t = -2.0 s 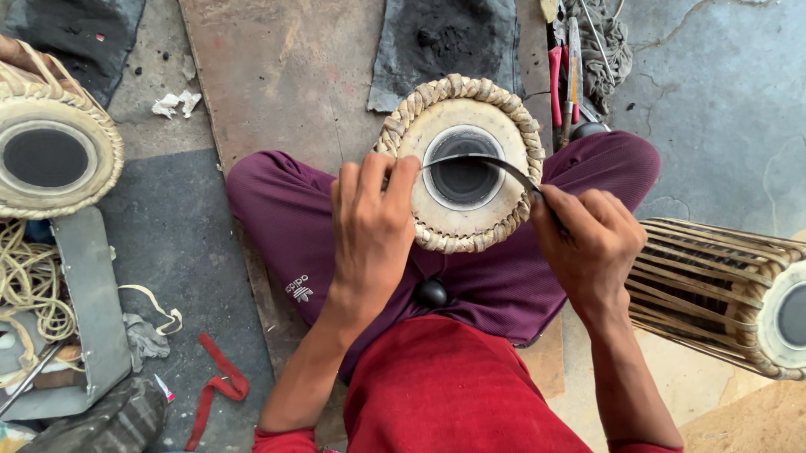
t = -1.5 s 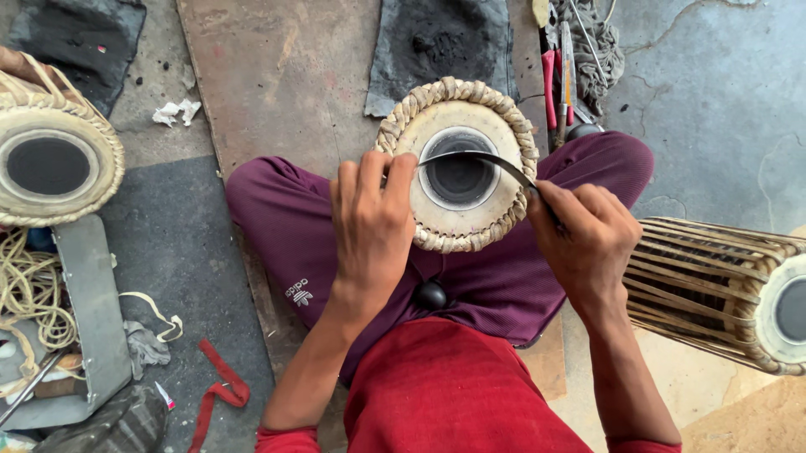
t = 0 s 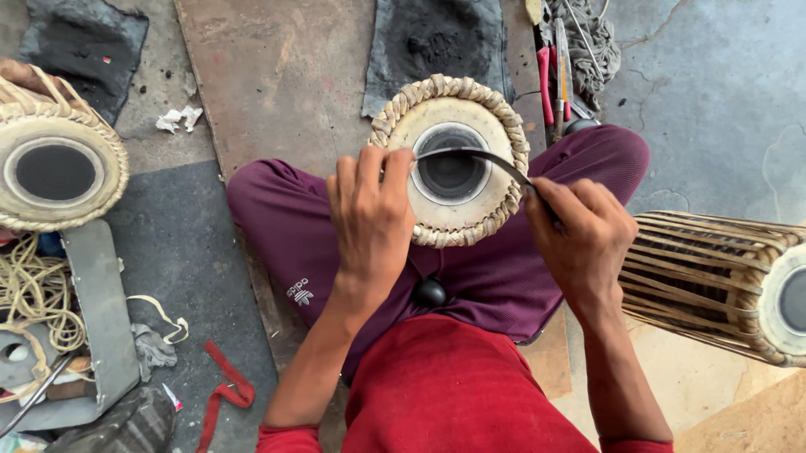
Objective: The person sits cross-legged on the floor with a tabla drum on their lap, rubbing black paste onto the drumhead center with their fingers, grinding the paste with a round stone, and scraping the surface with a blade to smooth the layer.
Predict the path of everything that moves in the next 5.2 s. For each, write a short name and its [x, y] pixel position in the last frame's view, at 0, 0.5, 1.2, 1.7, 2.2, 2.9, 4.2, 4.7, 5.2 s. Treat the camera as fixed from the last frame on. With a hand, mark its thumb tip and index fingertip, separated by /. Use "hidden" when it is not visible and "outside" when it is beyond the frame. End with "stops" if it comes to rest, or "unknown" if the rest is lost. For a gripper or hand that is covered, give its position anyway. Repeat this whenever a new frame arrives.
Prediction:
long flexible metal scraping blade: [479, 154] [568, 146] [566, 109] [292, 206] [320, 127] [319, 120] stops
left hand: [399, 175]/[410, 158] [453, 201]/[447, 195] [460, 214]/[456, 204] [298, 246]/[301, 244] [317, 143]/[311, 146] [454, 100]/[450, 79] [474, 74]/[449, 67] [479, 81]/[458, 82] [478, 82]/[458, 84]
right hand: [535, 195]/[541, 188] [523, 214]/[618, 146] [600, 86]/[682, 59] [462, 56]/[444, 39] [549, 91]/[529, 61] [468, 222]/[458, 176] [504, 181]/[485, 140] [472, 218]/[456, 169] [466, 214]/[454, 166]

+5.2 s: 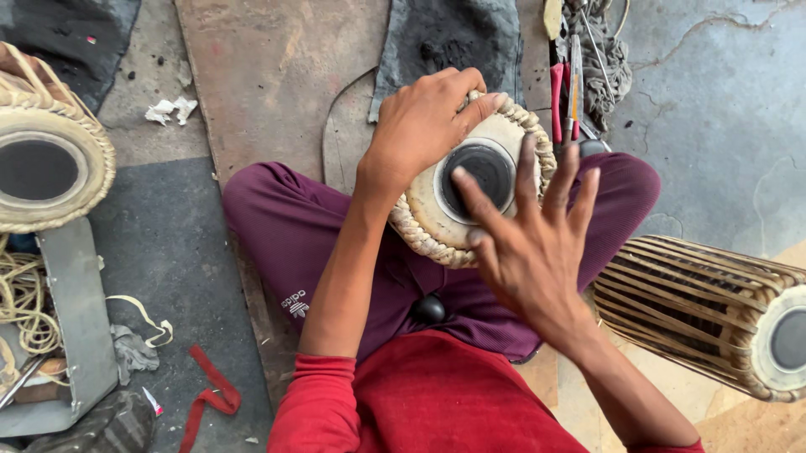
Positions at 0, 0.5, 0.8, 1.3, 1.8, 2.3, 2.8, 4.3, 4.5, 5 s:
tabla drum with braided rim and black center: [474, 177] [471, 181] [466, 172] [466, 174] [465, 174] [456, 179] [459, 173] [460, 175] [461, 176] [471, 186]
left hand: [498, 100]/[474, 98] [496, 97]/[473, 92] [430, 99]/[418, 102] [479, 94]/[460, 78] [476, 92]/[455, 83] [422, 101]/[405, 96] [465, 90]/[447, 77] [460, 89]/[439, 88] [452, 92]/[433, 93] [431, 109]/[397, 75]
right hand: [476, 236]/[466, 184] [477, 216]/[479, 160] [536, 165]/[576, 119] [480, 228]/[459, 183] [481, 228]/[467, 179] [519, 177]/[541, 132] [483, 223]/[459, 182] [454, 219]/[442, 180] [471, 206]/[473, 161] [514, 179]/[519, 136]

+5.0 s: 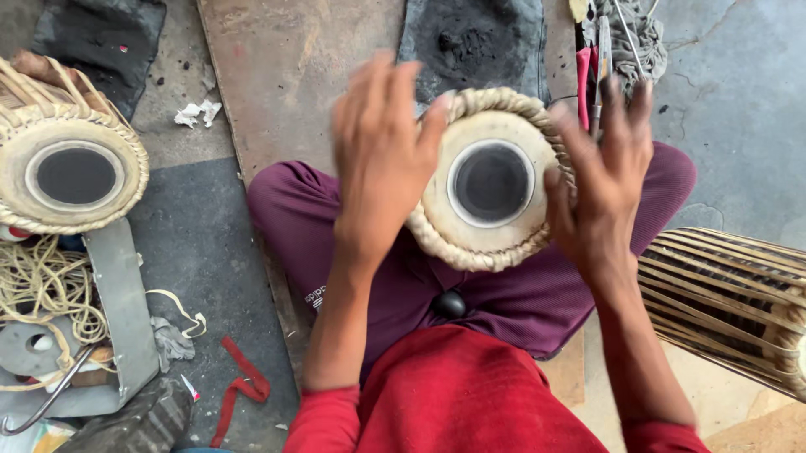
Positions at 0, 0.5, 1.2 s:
left hand: [448, 103]/[414, 68] [489, 97]/[466, 95] [485, 94]/[465, 91]
right hand: [537, 171]/[542, 126] [486, 240]/[476, 190] [490, 236]/[475, 186]

